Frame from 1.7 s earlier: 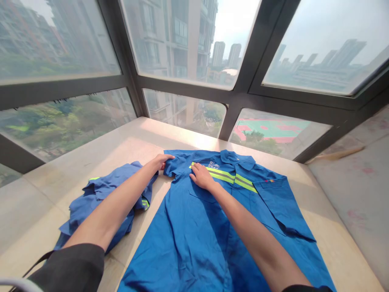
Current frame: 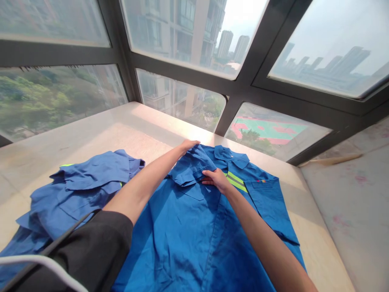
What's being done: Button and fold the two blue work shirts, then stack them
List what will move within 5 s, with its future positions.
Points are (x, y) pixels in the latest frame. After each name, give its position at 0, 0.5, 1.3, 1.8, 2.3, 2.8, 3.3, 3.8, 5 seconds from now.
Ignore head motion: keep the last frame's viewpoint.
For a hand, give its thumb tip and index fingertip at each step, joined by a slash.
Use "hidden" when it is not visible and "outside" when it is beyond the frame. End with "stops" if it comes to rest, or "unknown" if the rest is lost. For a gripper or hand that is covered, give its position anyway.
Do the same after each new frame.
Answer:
bright blue work shirt with reflective stripes: (205, 221) (209, 218) (210, 218) (212, 219) (208, 230) (208, 235) (209, 230) (207, 220) (216, 223)
left hand: (199, 144)/(196, 147) (191, 144)/(191, 144) (196, 145)/(193, 145) (184, 153)/(182, 150) (166, 171)/(170, 167) (164, 169)/(164, 172) (171, 171)/(168, 171) (165, 169)/(163, 174) (180, 191)/(181, 175)
right hand: (201, 173)/(202, 172) (201, 176)/(199, 177) (204, 173)/(204, 178) (203, 170)/(204, 178) (204, 171)/(205, 177) (208, 172)/(211, 171) (189, 165)/(185, 160) (185, 159)/(187, 151) (189, 153)/(190, 151)

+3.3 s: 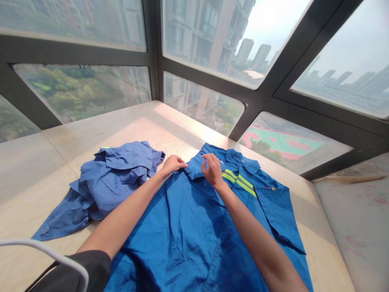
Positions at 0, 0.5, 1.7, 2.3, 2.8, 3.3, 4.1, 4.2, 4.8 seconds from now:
bright blue work shirt with reflective stripes: (219, 223) (216, 215) (224, 219) (224, 219) (224, 219) (224, 219) (224, 219) (224, 219) (234, 220)
left hand: (187, 166)/(183, 166) (181, 164)/(179, 168) (194, 185)/(195, 171) (193, 184)/(195, 170) (194, 184)/(195, 170) (203, 176)/(204, 164) outside/(193, 262) outside/(189, 266) (170, 276)/(181, 276)
right hand: (204, 163)/(201, 158) (199, 158)/(201, 151) (204, 153)/(204, 150) (206, 168)/(207, 164) (255, 237)/(256, 219) (262, 222)/(262, 208) outside outside outside

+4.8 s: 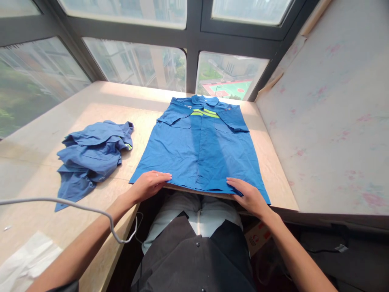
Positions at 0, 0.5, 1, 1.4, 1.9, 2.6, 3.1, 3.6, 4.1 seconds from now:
bright blue work shirt with reflective stripes: (202, 144) (200, 141) (201, 149) (205, 148) (203, 153) (198, 151) stops
left hand: (165, 181)/(173, 180) (158, 168)/(161, 168) (131, 151)/(137, 152) (134, 112)/(129, 117) (163, 114)/(153, 117) (173, 109)/(168, 115) (174, 113)/(169, 117) (170, 111)/(168, 114) (188, 118)/(185, 112)
right hand: (234, 191)/(225, 182) (252, 177)/(247, 179) (294, 175)/(296, 179) (304, 128)/(298, 133) (242, 119)/(251, 123) (226, 116)/(230, 121) (227, 118)/(229, 122) (225, 114)/(229, 118) (211, 115)/(212, 113)

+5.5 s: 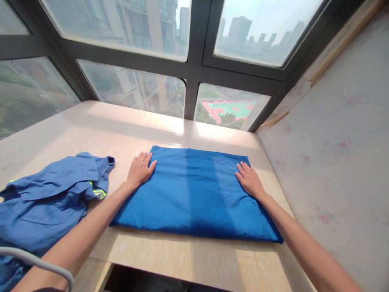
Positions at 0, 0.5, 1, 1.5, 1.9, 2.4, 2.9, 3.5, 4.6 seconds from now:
left hand: (155, 162)/(152, 155) (161, 180)/(157, 169) (175, 203)/(173, 186) (170, 200)/(168, 183) (169, 197)/(168, 181) stops
right hand: (236, 173)/(237, 164) (234, 180)/(238, 171) (221, 214)/(221, 199) (260, 226)/(255, 210) (281, 243)/(278, 232) (295, 247)/(289, 247) (287, 251)/(288, 250) (287, 254)/(286, 236) (294, 254)/(287, 246)

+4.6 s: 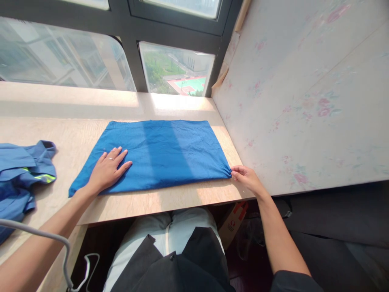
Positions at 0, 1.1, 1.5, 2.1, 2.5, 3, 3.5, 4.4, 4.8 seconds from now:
bright blue work shirt with reflective stripes: (157, 153) (170, 154) (170, 154) (170, 154) (158, 154) (146, 157) (164, 156) (181, 158) (169, 159)
left hand: (129, 162)/(127, 152) (130, 163)/(129, 154) (118, 163)/(123, 165) (92, 180)/(93, 170) (66, 186)/(68, 183) (47, 195)/(48, 193) (93, 176)/(92, 174) (149, 175)/(159, 162) (84, 172)/(100, 158)
right hand: (230, 173)/(229, 171) (222, 160)/(222, 158) (163, 152)/(164, 145) (167, 154)/(167, 144) (165, 150)/(166, 143) (94, 145)/(98, 145) (86, 137)/(102, 139) (127, 137)/(133, 132) (125, 122)/(129, 119)

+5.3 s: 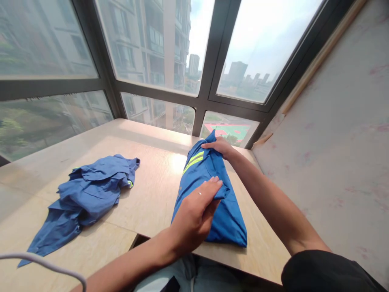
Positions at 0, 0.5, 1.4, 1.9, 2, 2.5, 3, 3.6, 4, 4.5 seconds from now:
bright blue work shirt with reflective stripes: (208, 191) (208, 197) (210, 202) (213, 201) (213, 201) (210, 202) (213, 204) (215, 211) (216, 214) (218, 215)
left hand: (217, 201)/(225, 183) (236, 224)/(242, 220) (189, 223)/(198, 201) (184, 212)/(192, 202) (188, 212)/(191, 199) (179, 212)/(188, 196) (196, 198)/(195, 203) (208, 208)/(205, 206) (213, 216)/(208, 209) (188, 240)/(201, 219)
right hand: (202, 147)/(205, 146) (221, 173)/(221, 171) (221, 177)/(221, 176) (235, 182)/(235, 181) (236, 182)/(235, 182) (235, 183)/(235, 183) (236, 191)/(237, 193) (251, 220)/(254, 223) (255, 232)/(249, 226) (253, 235)/(250, 232)

